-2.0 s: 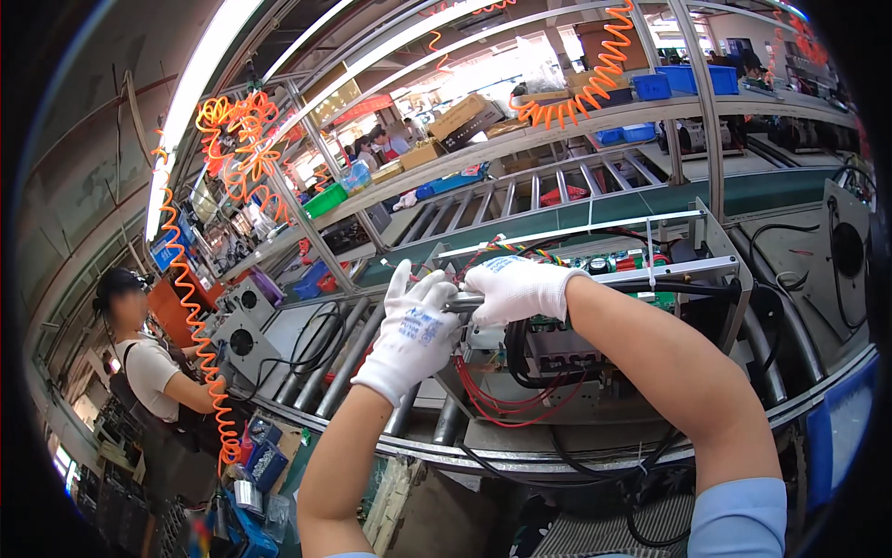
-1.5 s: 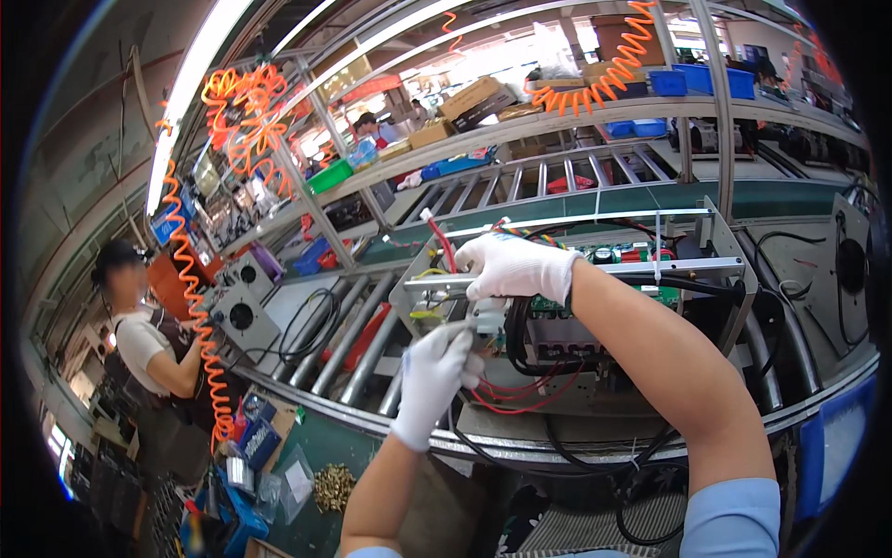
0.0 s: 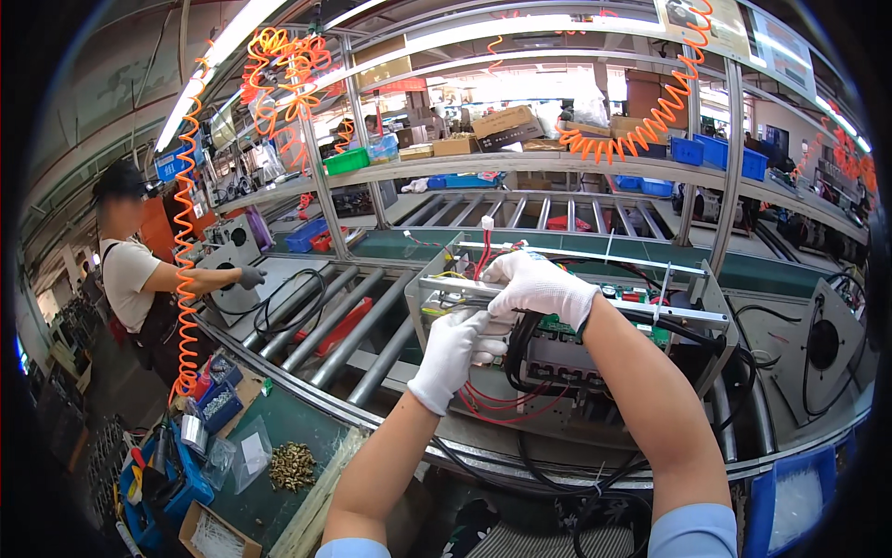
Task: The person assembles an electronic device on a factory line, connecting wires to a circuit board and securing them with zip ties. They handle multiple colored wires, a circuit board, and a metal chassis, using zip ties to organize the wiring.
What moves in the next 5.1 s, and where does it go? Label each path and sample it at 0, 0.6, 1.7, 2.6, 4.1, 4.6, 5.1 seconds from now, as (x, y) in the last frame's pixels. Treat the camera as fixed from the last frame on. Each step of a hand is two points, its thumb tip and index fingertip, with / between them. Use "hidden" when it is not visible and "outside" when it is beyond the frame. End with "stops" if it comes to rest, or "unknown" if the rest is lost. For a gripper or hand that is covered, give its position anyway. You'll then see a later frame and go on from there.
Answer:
left hand: (485, 316)/(496, 314) (473, 287)/(478, 276) (477, 284)/(466, 263) (473, 276)/(471, 276) (439, 327)/(395, 281) (435, 303)/(415, 271) (403, 341)/(391, 312)
right hand: (496, 315)/(489, 286) (494, 311)/(484, 286) (495, 312)/(486, 288) (502, 309)/(480, 290) (660, 303)/(693, 249) (700, 341)/(715, 315) (807, 482)/(814, 472)

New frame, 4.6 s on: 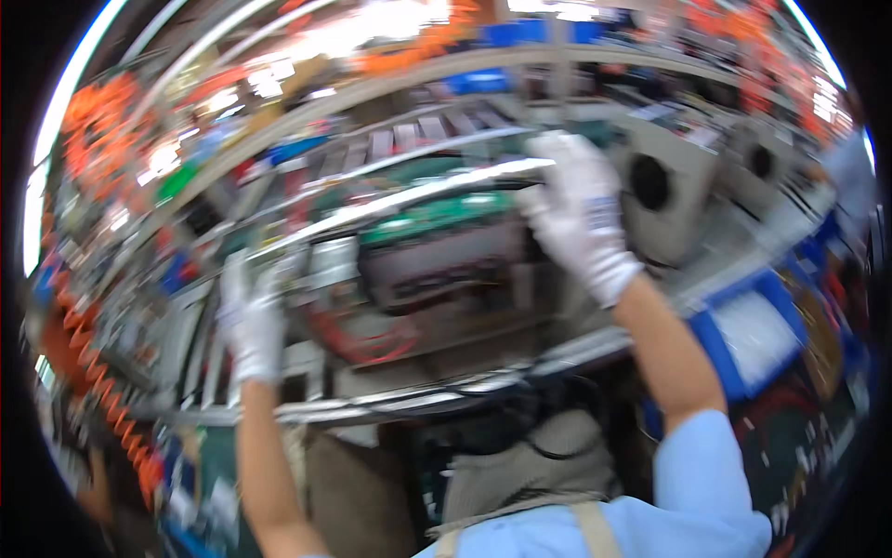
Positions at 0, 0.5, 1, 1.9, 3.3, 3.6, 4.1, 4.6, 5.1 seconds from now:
bunch of white zip ties: hidden hidden (783, 282) (451, 384) (319, 349) (325, 347) (332, 343) (351, 326) (357, 320)
left hand: (266, 280)/(237, 259) (270, 330)/(248, 309) (267, 335)/(241, 318) (453, 368)/(475, 375) (293, 265)/(308, 256) (297, 261)/(313, 251) (301, 259)/(310, 256) (309, 254)/(317, 249) (314, 250)/(324, 243)
right hand: (535, 197)/(541, 165) (750, 299)/(753, 288) (786, 266)/(782, 268) (509, 481)/(475, 451) (403, 252)/(403, 246) (404, 247)/(403, 243) (356, 263)/(357, 260) (357, 257)/(360, 253) (360, 255)/(366, 251)

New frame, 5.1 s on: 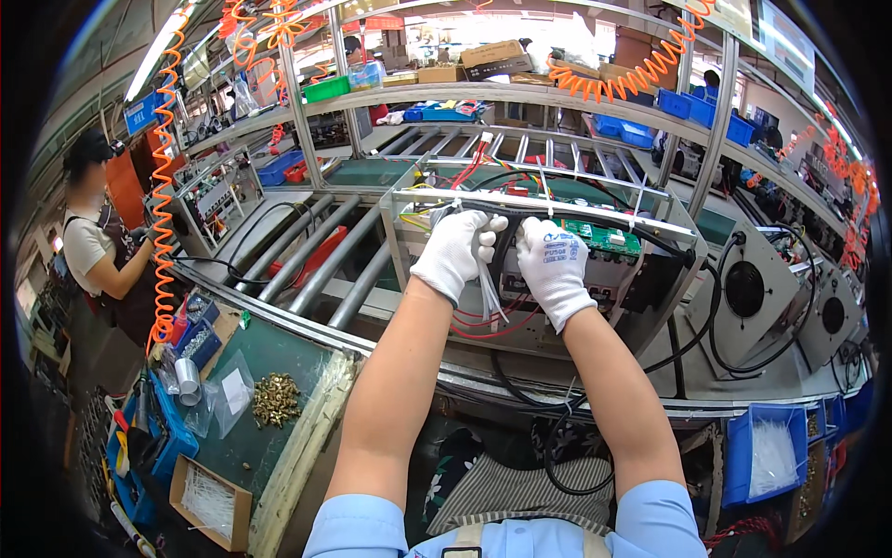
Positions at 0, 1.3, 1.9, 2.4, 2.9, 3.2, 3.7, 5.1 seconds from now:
bunch of white zip ties: (488, 290) (454, 305) (466, 309) (432, 291) (397, 272) (395, 251) hidden hidden
white zip tie: hidden (569, 242) (558, 243) (539, 241) (528, 239) (524, 237) hidden (507, 244)
left hand: (482, 213)/(493, 212) (487, 227)/(496, 234) (491, 223)/(497, 230) (474, 232)/(473, 240) (473, 243)/(480, 230) (466, 244)/(477, 233) (490, 246)/(498, 234) (500, 243)/(487, 234)
right hand: (520, 238)/(526, 237) (593, 259)/(593, 255) (538, 238)/(538, 234) (523, 236)/(525, 230) (516, 240)/(512, 232) (517, 241)/(512, 231) (514, 246)/(513, 236) (515, 260)/(513, 245)

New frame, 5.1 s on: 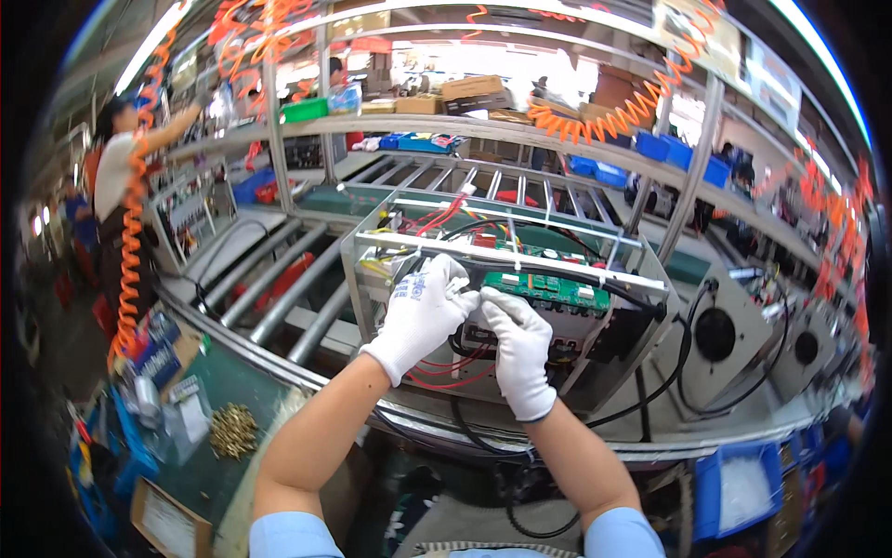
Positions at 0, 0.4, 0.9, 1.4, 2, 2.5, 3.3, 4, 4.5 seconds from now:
bunch of white zip ties: hidden hidden (418, 371) (487, 490) (428, 433) (374, 370) (377, 369) hidden hidden
white zip tie: (472, 296) (456, 309) (462, 297) (478, 307) stops
looped red wires: (443, 372) (443, 372) (443, 372) (443, 372) (443, 372) (429, 310) (425, 314) (438, 316) (411, 315)
left hand: (466, 292)/(453, 282) (461, 320)/(439, 311) (476, 327)/(471, 325) (493, 486)/(494, 493) (394, 395)/(402, 395) (445, 353)/(448, 347) (446, 350)/(451, 345) (448, 334)/(451, 336) (461, 336)/(464, 326)
right hand: (481, 311)/(479, 295) (492, 302)/(484, 295) (484, 297)/(477, 294) (491, 468)/(489, 458) (493, 422)/(493, 398) (444, 355)/(450, 349) (448, 344)/(459, 339) (481, 324)/(476, 326) (492, 332)/(490, 332)

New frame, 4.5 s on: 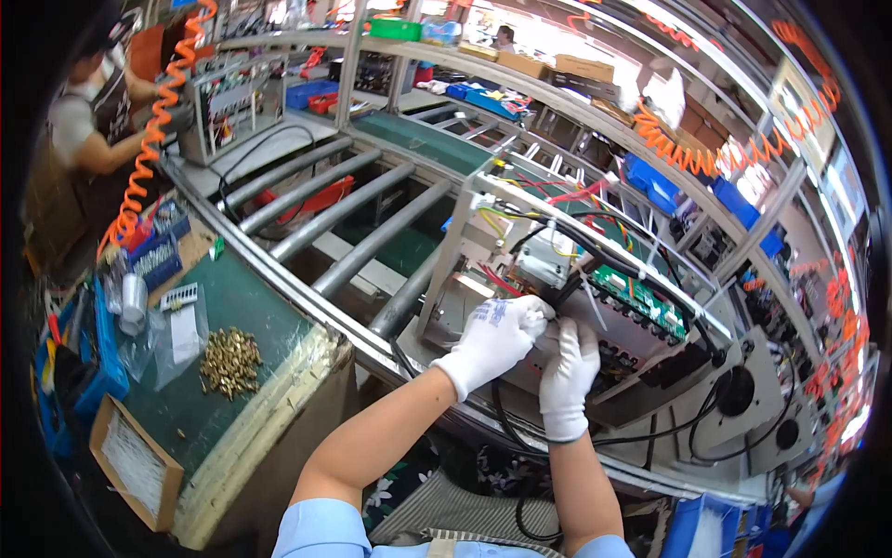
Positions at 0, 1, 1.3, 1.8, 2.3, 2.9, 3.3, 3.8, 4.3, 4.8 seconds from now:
bunch of white zip ties: hidden hidden hidden hidden hidden (443, 351) (408, 408) stops
white zip tie: hidden (552, 329) (552, 330) (545, 331) (530, 336) (532, 346) (555, 347) stops
looped red wires: (505, 286) (516, 292) (514, 291) (512, 289) (524, 299) (524, 294) (532, 304) stops
left hand: (541, 322)/(544, 312) (539, 329)/(538, 327) (536, 330)/(537, 326) (546, 335)/(543, 329) (539, 325)/(529, 313) (529, 339)/(520, 322) (482, 404)/(481, 382) stops
right hand: (566, 325)/(561, 324) (574, 334)/(572, 327) (568, 332)/(567, 327) (567, 339)/(564, 330) (542, 364)/(542, 356) (566, 366)/(545, 366) (523, 438)/(528, 421) stops

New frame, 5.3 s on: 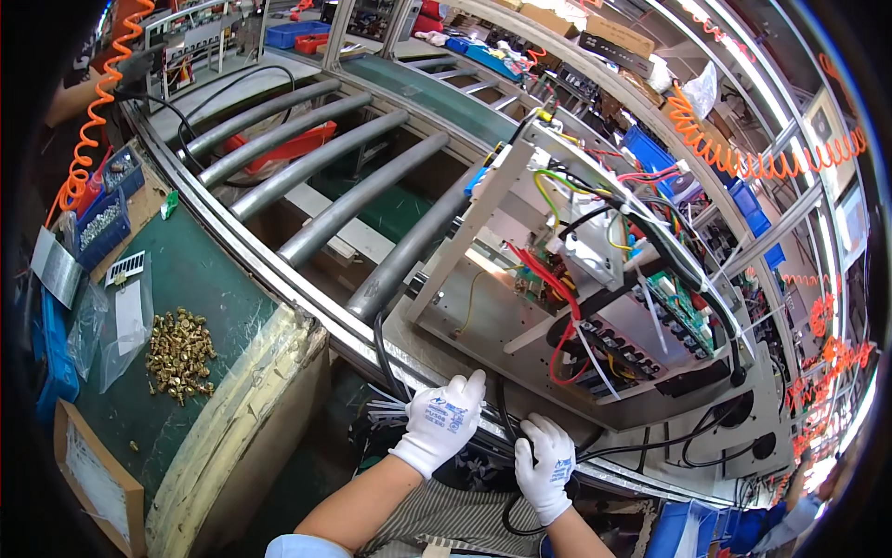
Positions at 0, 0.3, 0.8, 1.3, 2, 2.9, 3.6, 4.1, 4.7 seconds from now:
bunch of white zip ties: (389, 412) (385, 405) (386, 406) (390, 408) (391, 408) (380, 385) (380, 407) (377, 399) hidden
left hand: (478, 396)/(479, 376) (472, 393)/(474, 372) (472, 391)/(473, 373) (484, 403)/(486, 379) (482, 407)/(486, 374) (475, 378)/(471, 371) (473, 388)/(469, 379) (469, 377)/(469, 377) (467, 373)/(468, 363)
right hand: (522, 442)/(527, 426) (516, 440)/(526, 425) (517, 441)/(526, 426) (525, 445)/(528, 429) (529, 448)/(530, 430) (682, 148)/(665, 149) (576, 183)/(567, 200) (571, 160)/(556, 171) (627, 155)/(611, 155)

